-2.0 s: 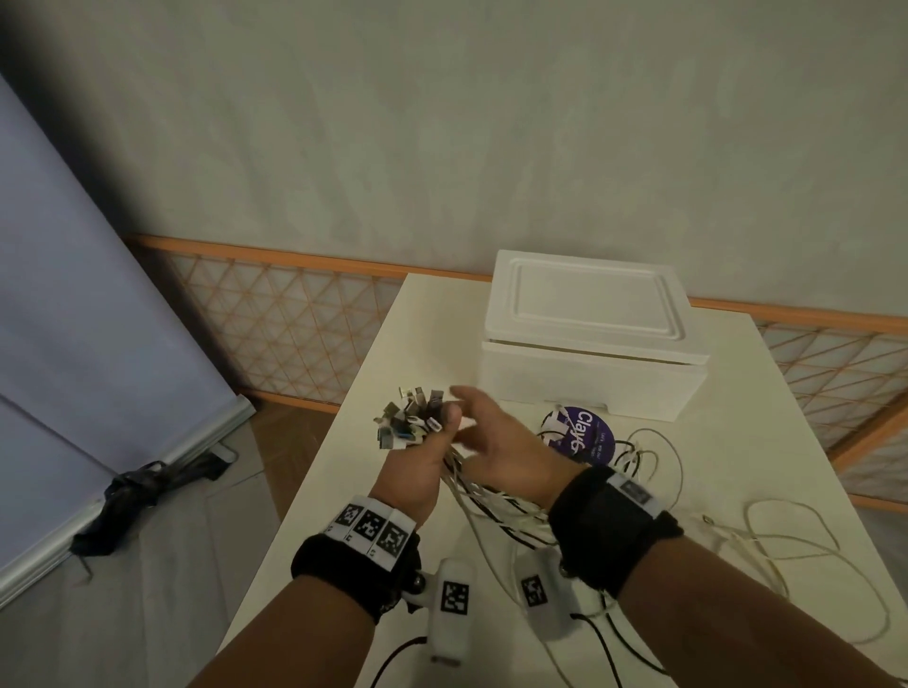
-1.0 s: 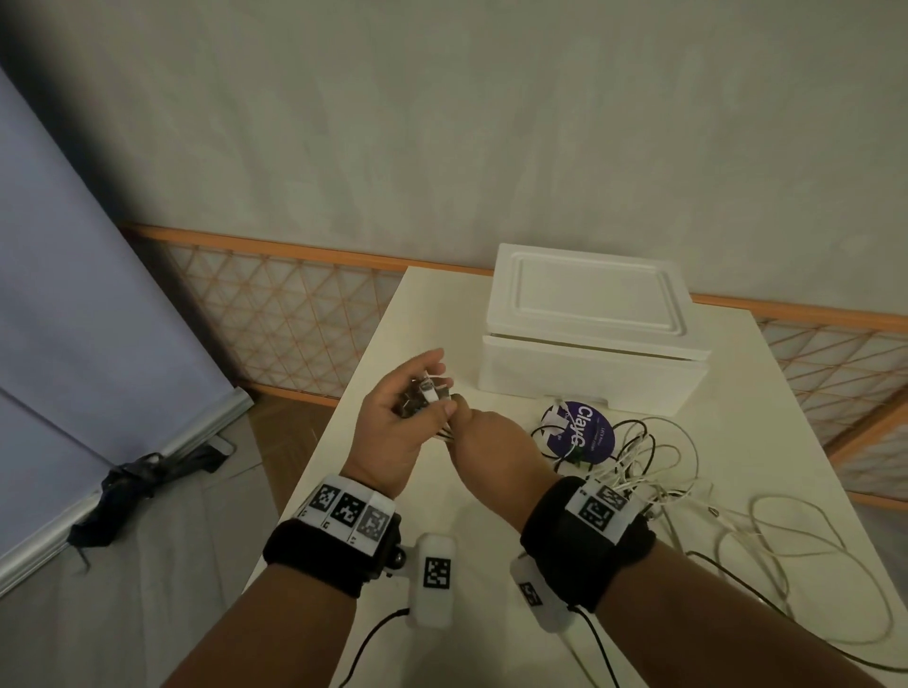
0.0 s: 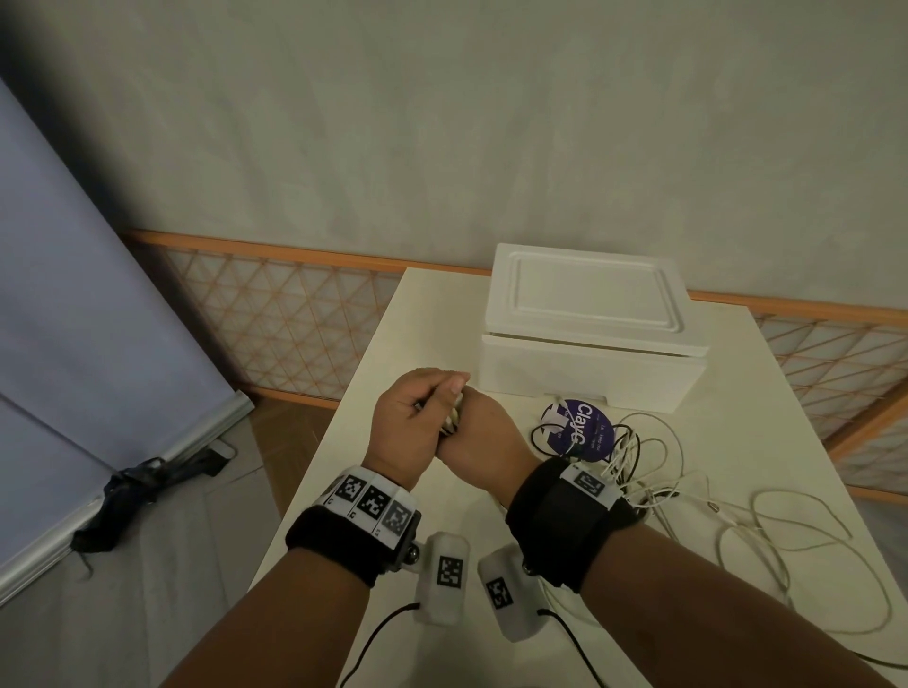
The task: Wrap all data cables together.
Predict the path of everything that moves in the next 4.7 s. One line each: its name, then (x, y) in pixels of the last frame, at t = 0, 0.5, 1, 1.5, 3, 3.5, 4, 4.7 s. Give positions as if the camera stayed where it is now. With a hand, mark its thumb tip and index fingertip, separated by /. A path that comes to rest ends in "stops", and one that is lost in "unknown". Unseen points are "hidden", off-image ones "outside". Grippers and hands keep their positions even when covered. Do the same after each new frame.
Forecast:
bundle of white and black data cables: (451, 416) (450, 418) (446, 418) (446, 413) (455, 396) (441, 401) (479, 483) (531, 460)
left hand: (456, 379)/(467, 375) (449, 388)/(467, 388) (436, 386)/(442, 386) (436, 395)/(451, 399) (451, 402)/(441, 366) (464, 435)/(480, 415) (464, 391)/(467, 415) (378, 371)/(387, 401)
right hand: (428, 425)/(421, 415) (421, 432)/(420, 417) (434, 426)/(434, 410) (427, 427)/(433, 407) (438, 415)/(443, 409) (407, 425)/(435, 406) (433, 448)/(450, 404) (654, 481)/(659, 465)

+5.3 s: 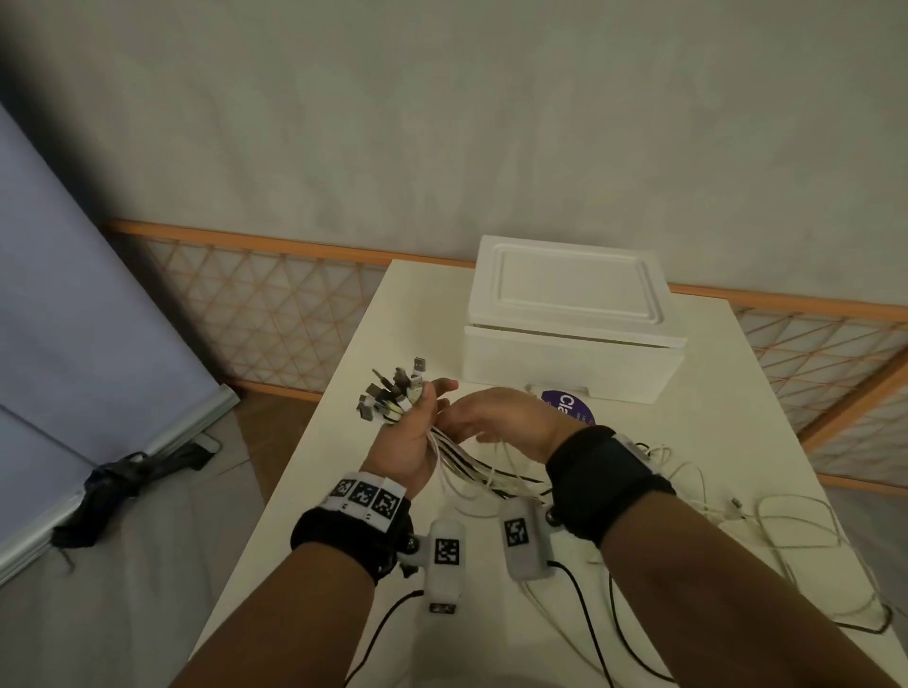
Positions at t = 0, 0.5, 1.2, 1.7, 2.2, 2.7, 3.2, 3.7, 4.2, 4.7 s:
bundle of white and black data cables: (468, 468) (451, 433) (423, 421) (427, 420) (461, 427) (486, 421) (492, 462) (438, 420) (475, 421) (509, 452)
left hand: (429, 377)/(456, 385) (448, 381)/(467, 395) (407, 361)/(426, 379) (408, 359)/(442, 375) (383, 351)/(405, 365) (350, 336)/(359, 371) (333, 360)/(343, 396) (436, 368)/(451, 368) (334, 338)/(348, 360) (413, 367)/(426, 378)
right hand: (444, 424)/(433, 432) (433, 456)/(434, 416) (440, 492)/(407, 434) (433, 422)/(419, 432) (492, 429)/(494, 444) (572, 436)/(584, 440) (606, 489)/(613, 483) (426, 443)/(427, 396) (511, 440)/(540, 443) (538, 404)/(534, 387)

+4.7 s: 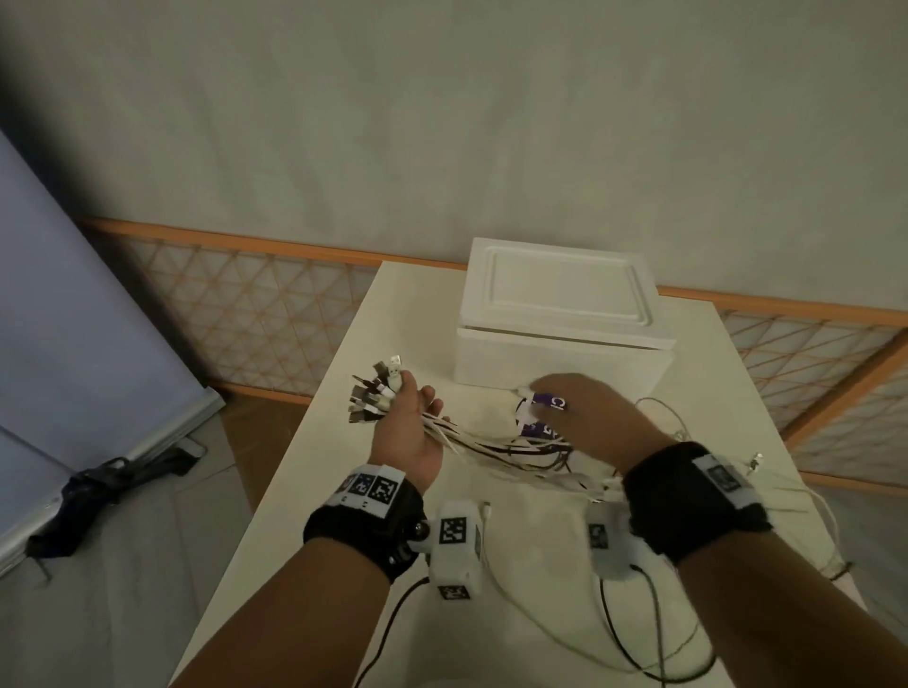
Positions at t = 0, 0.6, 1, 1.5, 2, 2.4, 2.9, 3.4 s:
bundle of white and black data cables: (504, 454) (473, 459) (444, 438) (476, 476) (521, 487) (447, 456) (442, 443) (478, 456)
left hand: (408, 370)/(421, 381) (421, 373)/(443, 402) (415, 376)/(423, 419) (302, 392)/(308, 431) (417, 395)/(417, 433) (422, 398)/(414, 422) (402, 400)/(398, 408) (504, 485)/(500, 438)
right hand: (533, 406)/(529, 389) (441, 438)/(441, 430) (434, 448)/(448, 467) (563, 499)/(566, 492) (577, 485)/(561, 401) (443, 468)/(456, 469) (458, 458)/(481, 459) (476, 462)/(491, 469)

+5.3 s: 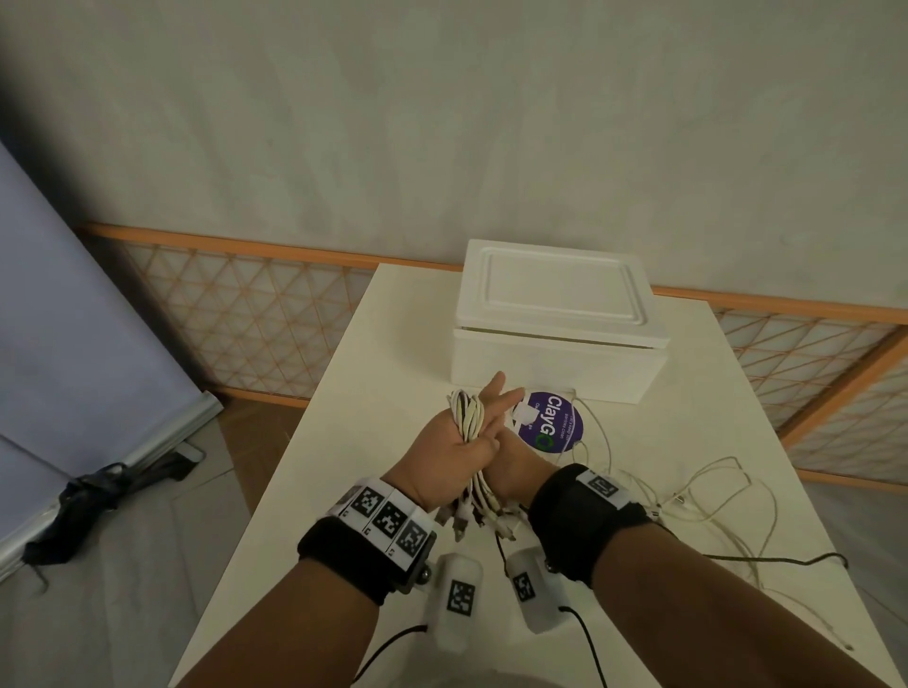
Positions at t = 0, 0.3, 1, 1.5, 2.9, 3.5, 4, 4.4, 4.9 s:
bundle of white and black data cables: (468, 426) (457, 412) (472, 395) (465, 436) (461, 427) (461, 460) (498, 431) (508, 435) (516, 436)
left hand: (499, 437)/(529, 389) (495, 408)/(500, 360) (478, 424)/(486, 442) (432, 428)/(433, 441) (439, 412)/(425, 425) (427, 454)/(410, 463) (376, 441)/(362, 453) (336, 446)/(320, 463) (410, 427)/(409, 423)

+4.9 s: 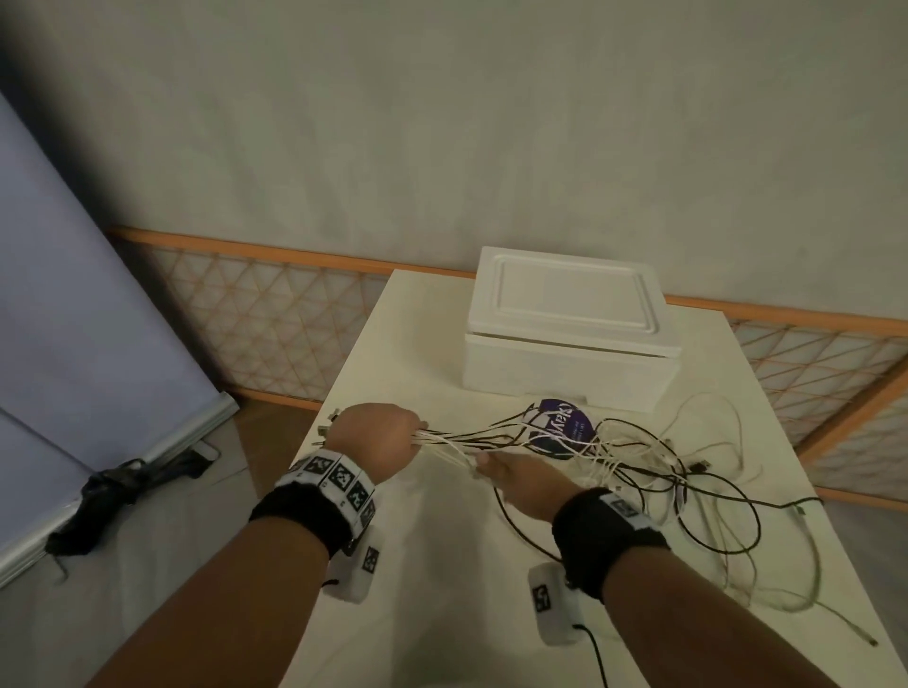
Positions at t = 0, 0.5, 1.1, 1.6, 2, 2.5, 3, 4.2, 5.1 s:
bundle of white and black data cables: (525, 440) (510, 435) (455, 414) (451, 438) (495, 440) (470, 428) (503, 392) (576, 339) (527, 316)
left hand: (420, 429)/(420, 424) (397, 431)/(388, 439) (444, 452)/(407, 385) (442, 371)/(436, 394) (340, 359)/(346, 393) (416, 331)/(416, 373) (441, 444)/(390, 484) (502, 275)/(504, 277) (457, 222)/(451, 242)
right hand: (481, 454)/(478, 471) (627, 482)/(619, 472) (487, 433)/(489, 430) (466, 462)/(462, 431) (625, 465)/(618, 455) (476, 455)/(482, 434) (590, 387)/(585, 376) (734, 491)/(741, 487) (654, 480)/(646, 464)

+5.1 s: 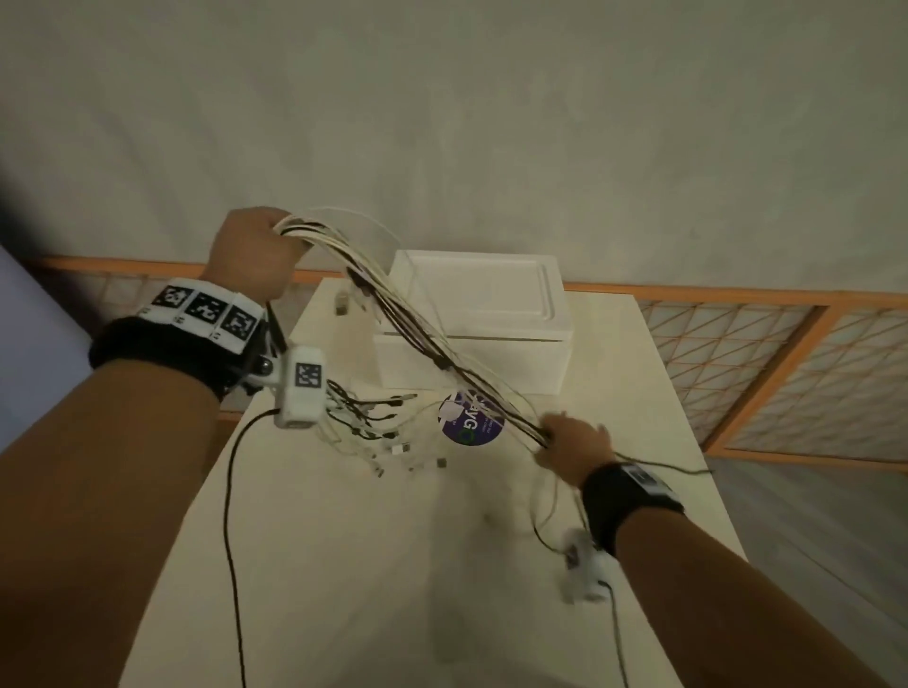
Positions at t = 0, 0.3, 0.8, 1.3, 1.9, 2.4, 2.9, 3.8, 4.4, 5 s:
bundle of white and black data cables: (397, 312) (389, 302) (386, 346) (371, 371) (380, 409) (422, 448) (340, 435) (373, 494) (324, 442) (327, 455)
left hand: (307, 231)/(304, 250) (331, 265)/(319, 281) (397, 360)/(378, 323) (399, 403)/(363, 301) (340, 370)/(349, 383) (292, 380)/(284, 406) (310, 373)/(310, 397) (277, 406)/(274, 430) (309, 383)/(310, 398) (349, 418)/(348, 406)
right hand: (539, 454)/(535, 441) (608, 523)/(613, 468) (374, 356)/(368, 299) (365, 377)/(369, 367) (392, 420)/(402, 411) (497, 476)/(499, 462) (341, 456)/(345, 424) (383, 457)/(389, 411) (326, 456)/(326, 446) (316, 356)/(302, 363)

